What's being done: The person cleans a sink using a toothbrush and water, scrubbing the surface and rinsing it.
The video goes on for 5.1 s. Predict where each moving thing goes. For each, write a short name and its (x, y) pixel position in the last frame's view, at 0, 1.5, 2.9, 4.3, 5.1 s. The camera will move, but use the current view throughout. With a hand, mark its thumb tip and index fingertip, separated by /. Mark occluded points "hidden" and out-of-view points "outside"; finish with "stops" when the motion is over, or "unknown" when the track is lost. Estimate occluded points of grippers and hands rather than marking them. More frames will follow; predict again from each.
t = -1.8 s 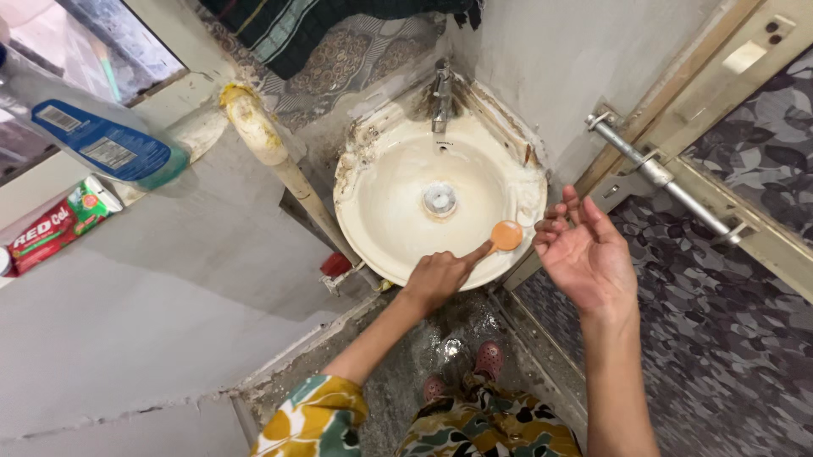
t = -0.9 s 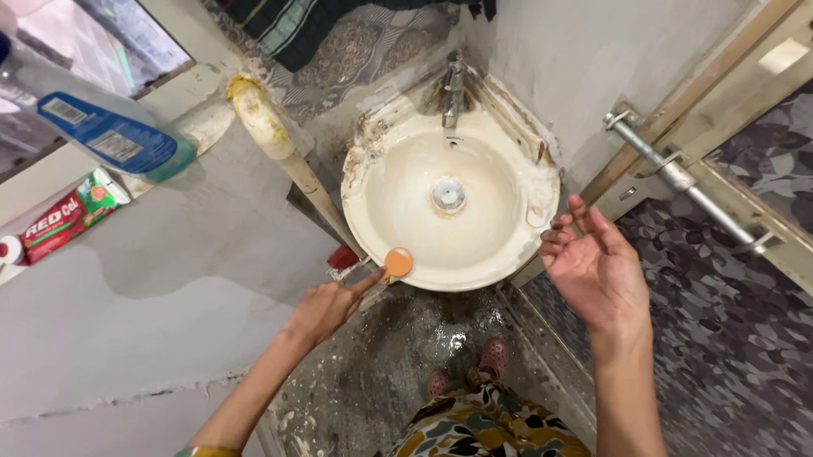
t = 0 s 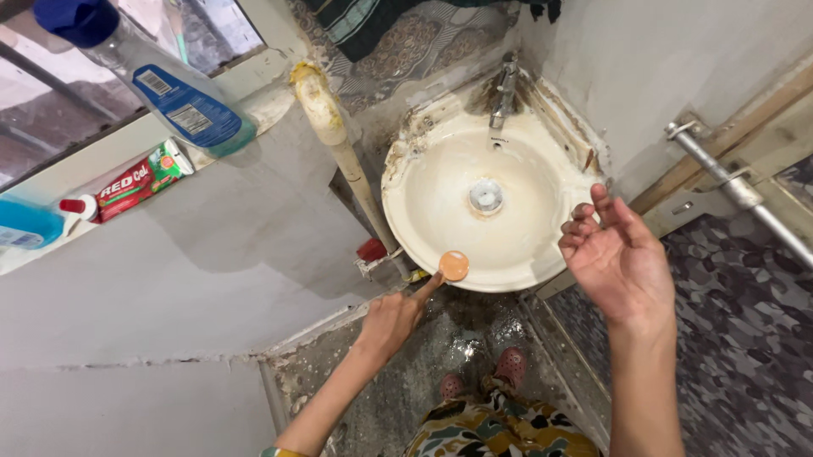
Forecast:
orange scrub brush: (447, 272) (394, 187) (394, 151) stops
left hand: (418, 300)/(431, 267) (391, 223)/(388, 191) (387, 187)/(389, 153) stops
right hand: (617, 202)/(595, 195) (590, 203)/(571, 198) (623, 210)/(602, 204) (611, 204)/(591, 201) (613, 202)/(592, 196)

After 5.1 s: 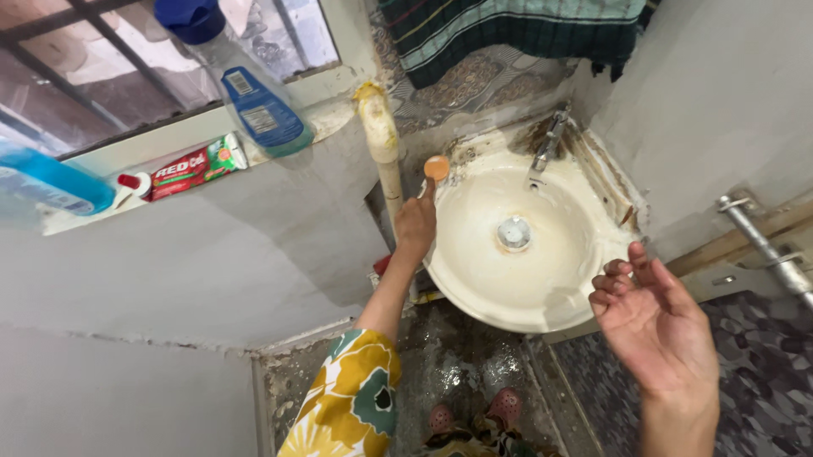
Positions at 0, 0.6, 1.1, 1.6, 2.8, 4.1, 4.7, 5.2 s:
orange scrub brush: (434, 176) (435, 184) (417, 232) (433, 205) (422, 211) (457, 274) (514, 289) (528, 304)
left hand: (423, 214)/(428, 178) (422, 218)/(428, 186) (407, 270)/(410, 235) (419, 235)/(426, 203) (414, 247)/(414, 214) (435, 311)/(448, 274) (516, 334)/(492, 300) (452, 357)/(457, 335)
right hand: (659, 262)/(637, 253) (676, 271)/(654, 264) (683, 271)/(660, 262) (686, 269)/(661, 260) (709, 282)/(687, 277) (728, 292)/(705, 284) (520, 327)/(515, 319) (555, 339)/(548, 317)

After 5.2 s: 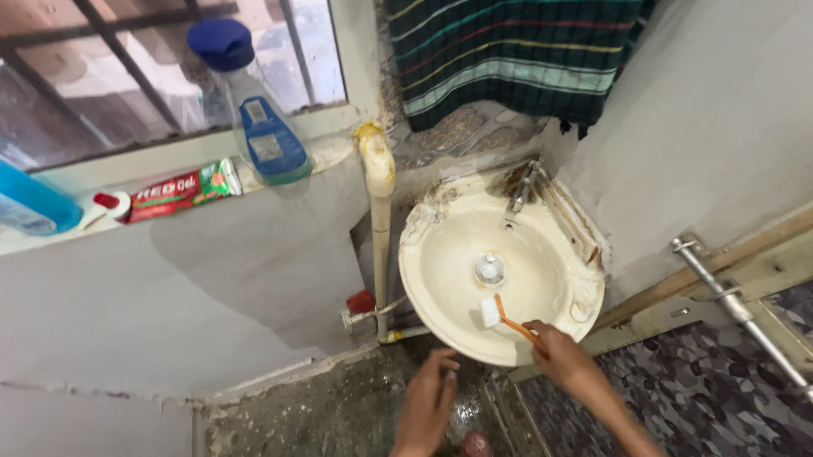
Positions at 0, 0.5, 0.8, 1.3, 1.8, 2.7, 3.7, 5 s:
orange scrub brush: (511, 322) (453, 262) (496, 304) (482, 291) (471, 270) (480, 307) (512, 323) (462, 262)
left hand: (452, 374)/(455, 352) (389, 384)/(397, 371) (390, 393)/(393, 381) (483, 300)/(483, 293) (477, 296)/(478, 287) (445, 321)/(451, 313) (442, 285)/(450, 282) (421, 248)/(434, 243)
right hand: (538, 354)/(529, 334) (485, 282)/(467, 267) (525, 304)/(510, 300) (500, 286)/(498, 288) (493, 291)/(487, 284) (499, 308)/(500, 307) (526, 316)/(531, 320) (469, 279)/(470, 282)

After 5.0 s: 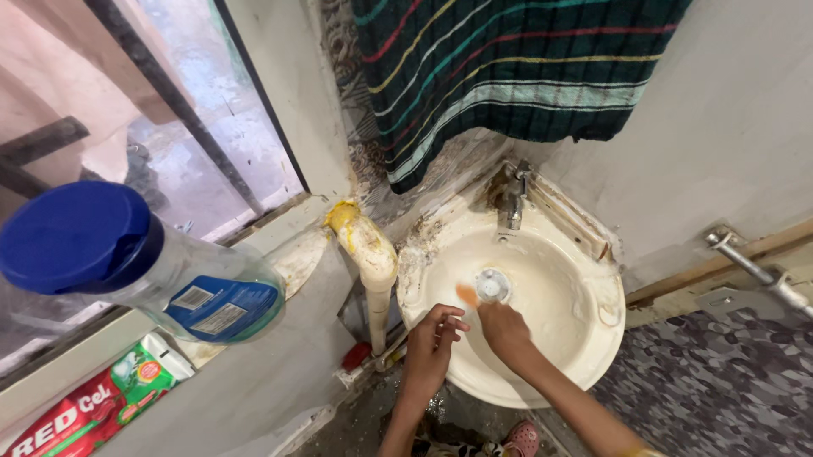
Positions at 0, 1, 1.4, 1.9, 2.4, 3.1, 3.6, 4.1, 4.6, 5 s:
orange scrub brush: (474, 300) (550, 306) (465, 310) (571, 304) (529, 281) (553, 299) (549, 309) (490, 281) (483, 298) (487, 324)
left hand: (451, 325)/(462, 313) (458, 314)/(469, 313) (451, 331)/(463, 322) (469, 299)/(476, 300) (466, 313)/(474, 311) (467, 327)/(480, 323) (466, 325)/(478, 321) (474, 315)/(484, 305) (479, 318)/(489, 312) (484, 314)/(495, 312)
right hand: (490, 318)/(489, 319) (568, 325)/(568, 328) (478, 327)/(482, 340) (602, 323)/(584, 301) (551, 300)/(539, 282) (566, 314)/(558, 303) (558, 322)/(541, 305) (515, 311)/(504, 291) (506, 331)/(496, 308) (509, 349)/(498, 332)

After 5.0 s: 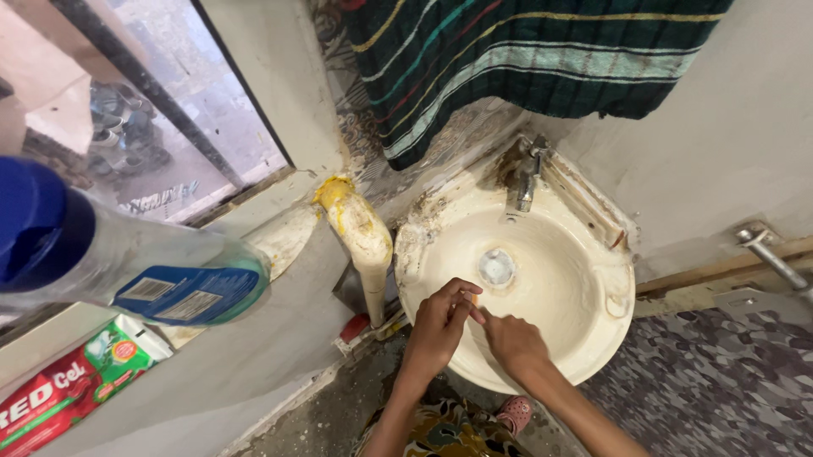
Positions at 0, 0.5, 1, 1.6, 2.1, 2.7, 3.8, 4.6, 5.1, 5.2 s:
orange scrub brush: (475, 303) (469, 318) (463, 314) (470, 287) (498, 296) (528, 321) (535, 304) (495, 297) (494, 282) (503, 311)
left hand: (468, 297)/(480, 295) (464, 292)/(477, 289) (447, 288)/(463, 280) (441, 293)/(455, 283) (438, 289)/(450, 284) (447, 288)/(459, 286) (451, 304)/(464, 298) (446, 312)/(459, 302) (433, 303)/(433, 277) (431, 306)/(435, 282)
right hand: (496, 330)/(486, 312) (485, 328)/(483, 330) (482, 326)/(476, 320) (488, 315)/(479, 293) (523, 319)/(509, 294) (547, 340)/(530, 321) (556, 323)/(539, 291) (525, 326)/(505, 299) (510, 311)/(503, 282) (522, 335)/(515, 322)

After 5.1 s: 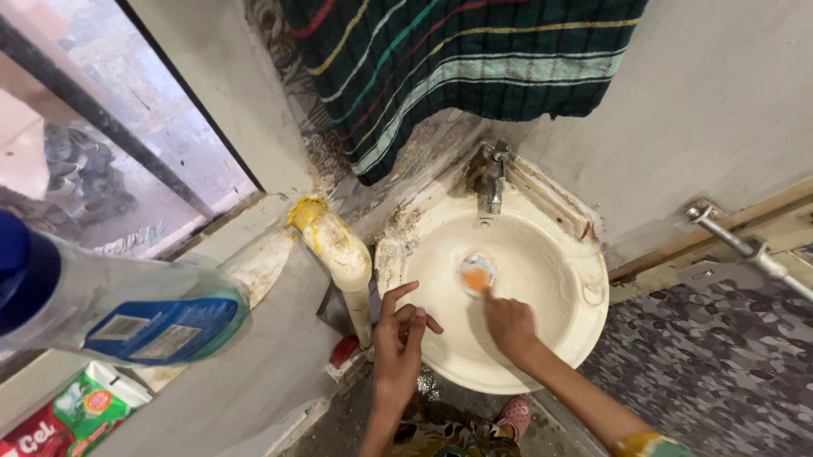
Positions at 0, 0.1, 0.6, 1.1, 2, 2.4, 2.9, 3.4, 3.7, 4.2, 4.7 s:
orange scrub brush: (480, 284) (492, 312) (477, 325) (453, 317) (489, 297) (481, 293) (452, 309) (435, 274) (430, 287) (455, 271) (455, 313)
left hand: (421, 310)/(418, 285) (419, 313)/(420, 290) (428, 300)/(419, 274) (427, 291)/(420, 270) (431, 301)/(443, 300) (428, 299)/(440, 297) (428, 299)/(441, 297) (429, 300)/(445, 303) (429, 296)/(444, 301) (407, 302)/(423, 302) (413, 302)/(428, 304)
right hand: (498, 312)/(488, 284) (513, 334)/(504, 322) (499, 347)/(485, 329) (476, 333)/(470, 331) (497, 319)/(489, 308) (491, 317)/(483, 303) (466, 324)/(466, 320) (451, 308)/(448, 287) (446, 310)/(445, 299) (462, 298)/(461, 277) (480, 330)/(476, 325)

